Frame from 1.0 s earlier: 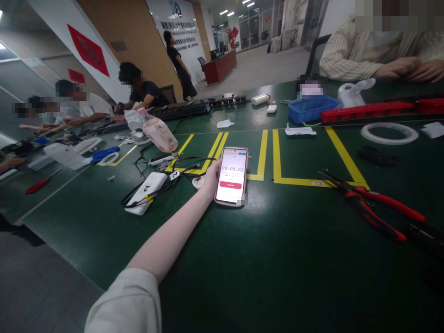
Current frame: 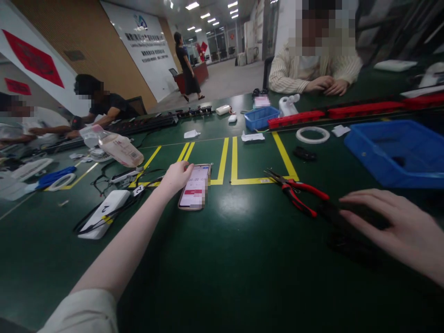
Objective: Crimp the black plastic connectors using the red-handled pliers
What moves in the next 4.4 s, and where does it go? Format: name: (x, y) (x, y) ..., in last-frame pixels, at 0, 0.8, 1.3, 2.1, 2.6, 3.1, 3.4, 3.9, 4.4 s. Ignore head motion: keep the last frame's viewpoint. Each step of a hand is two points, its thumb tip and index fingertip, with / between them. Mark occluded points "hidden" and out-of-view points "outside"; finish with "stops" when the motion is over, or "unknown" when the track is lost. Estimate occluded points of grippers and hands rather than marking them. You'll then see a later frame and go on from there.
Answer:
red-handled pliers: (288, 186) (318, 164) outside (396, 206) (383, 214) (374, 216) (376, 214) stops
black plastic connector: hidden (337, 244) (347, 227) (262, 220) (262, 220) (262, 220) (262, 220) hidden hidden
black plastic connector: hidden hidden (425, 229) (321, 202) (311, 205) (299, 200) (295, 200) (299, 202) (307, 205)
black plastic connector: hidden hidden (390, 213) hidden hidden hidden hidden (283, 183) (280, 187)
left hand: (195, 166)/(193, 170) (319, 251)/(307, 256) (363, 235)/(366, 237) (308, 203)/(315, 193) (306, 206)/(306, 206) (295, 192)/(300, 193) (293, 196)/(299, 196) (298, 203)/(306, 198) (294, 207)/(307, 209)
right hand: (348, 216)/(341, 206) (333, 180)/(319, 171) outside (415, 222)/(389, 199) (394, 227)/(372, 200) (386, 230)/(367, 205) (385, 230)/(366, 204) (381, 230)/(379, 214) (387, 229)/(372, 209)

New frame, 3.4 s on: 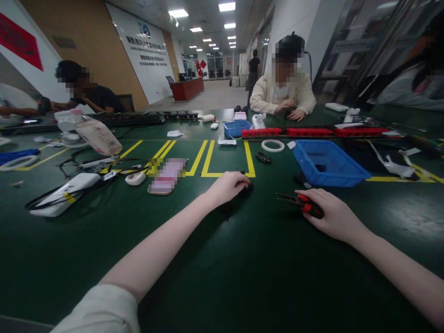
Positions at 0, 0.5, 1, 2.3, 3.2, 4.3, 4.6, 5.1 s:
red-handled pliers: (302, 202) (304, 201) (304, 201) (307, 203) (282, 208) (281, 212) (280, 214) (277, 215)
black plastic connector: (227, 211) hidden hidden (228, 212) (227, 209) (244, 235) (244, 235) (247, 232)
left hand: (246, 184)/(251, 185) (248, 189)/(255, 187) (245, 192)/(254, 195) (220, 214)/(234, 207) (231, 216)/(228, 205) (245, 235)/(244, 226) (243, 233)/(250, 225) (242, 232)/(252, 207)
right hand: (305, 212)/(295, 193) (301, 210)/(302, 200) (306, 211)/(299, 197) (308, 210)/(298, 194) (283, 213)/(275, 202) (281, 222)/(280, 207) (281, 218)/(280, 209) (280, 214)/(281, 207)

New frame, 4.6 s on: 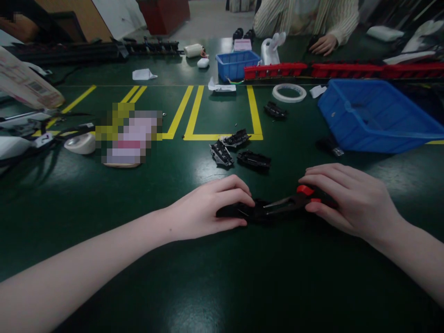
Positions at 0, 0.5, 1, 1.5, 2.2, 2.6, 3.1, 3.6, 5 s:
black plastic connector: (242, 211) (244, 208) (242, 211) (242, 210) (250, 214) (257, 209) (259, 233) (257, 238) (241, 212)
left hand: (244, 224)/(255, 212) (243, 222)/(260, 187) (250, 228)/(257, 200) (245, 225)/(255, 203) (253, 239)/(256, 215) (254, 239)/(259, 192) (264, 269)/(280, 214) (264, 260)/(281, 225) unknown
right hand: (303, 201)/(298, 186) (300, 195)/(301, 184) (273, 218)/(262, 212) (254, 216)/(250, 219) (279, 214)/(260, 200) (288, 223)/(279, 216) (295, 238)/(282, 243) (286, 239)/(273, 241) (242, 218)/(232, 191)

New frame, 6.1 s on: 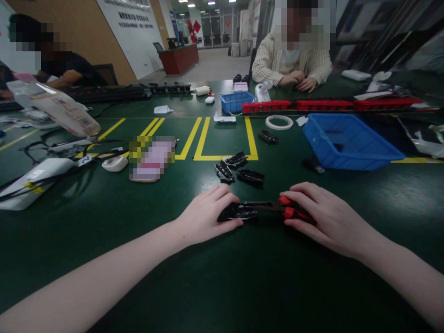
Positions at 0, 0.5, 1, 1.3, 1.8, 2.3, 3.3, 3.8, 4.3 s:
red-handled pliers: (284, 207) (287, 212) (283, 214) (284, 214) (280, 217) stops
left hand: (241, 222)/(238, 206) (241, 224)/(242, 205) (240, 223)/(242, 205) (241, 221)/(240, 203) (246, 232)/(240, 207) stops
right hand: (288, 218)/(282, 197) (289, 226)/(286, 204) (285, 228)/(281, 207) (283, 229)/(282, 210) (278, 232)/(278, 213) (283, 232)/(281, 210) (281, 229)/(282, 211) (286, 229)/(282, 208) (284, 232)/(279, 211)

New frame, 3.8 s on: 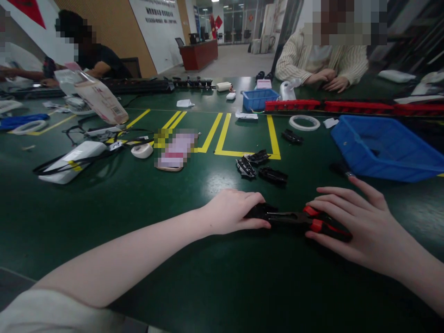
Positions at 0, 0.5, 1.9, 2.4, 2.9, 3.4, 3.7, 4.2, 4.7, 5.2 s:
red-handled pliers: (310, 219) (309, 221) (298, 217) (285, 204) (283, 204) (288, 203) (286, 205) (289, 204) (287, 204) (286, 205)
black plastic connector: (261, 212) (261, 213) (257, 211) (250, 201) stops
left hand: (270, 227)/(260, 208) (271, 228)/(261, 210) (265, 230)/(253, 207) (255, 216)/(246, 198) (255, 215)/(246, 201) (254, 214)/(246, 200) stops
right hand: (311, 231)/(308, 210) (309, 234)/(305, 212) (302, 221)/(288, 207) (283, 215)/(284, 196) (284, 214)/(284, 195) (287, 213)/(288, 197) (285, 214)/(287, 198) (288, 212)/(290, 198) (286, 213)/(287, 200) (285, 214)/(287, 201)

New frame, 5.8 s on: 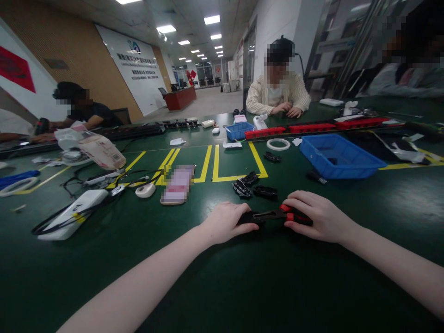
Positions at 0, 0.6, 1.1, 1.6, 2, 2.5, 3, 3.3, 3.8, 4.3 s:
black plastic connector: (249, 218) (249, 219) (251, 221) (250, 219) (251, 222) (250, 220) (249, 223) (251, 225) (252, 222) (256, 224)
left hand: (259, 228)/(249, 218) (259, 228)/(249, 219) (260, 232)/(248, 217) (260, 232)/(250, 214) (261, 234)/(247, 221) (262, 231)/(244, 222) (263, 236)/(244, 224) (264, 239)/(247, 223) (265, 229)/(264, 222) (260, 223)/(254, 227)
right hand: (288, 220)/(283, 207) (286, 221)/(282, 207) (286, 224)/(282, 210) (291, 216)/(284, 207) (289, 217)/(282, 210) (292, 213)/(284, 209) (289, 214)/(280, 211) (291, 211)/(283, 208) stops

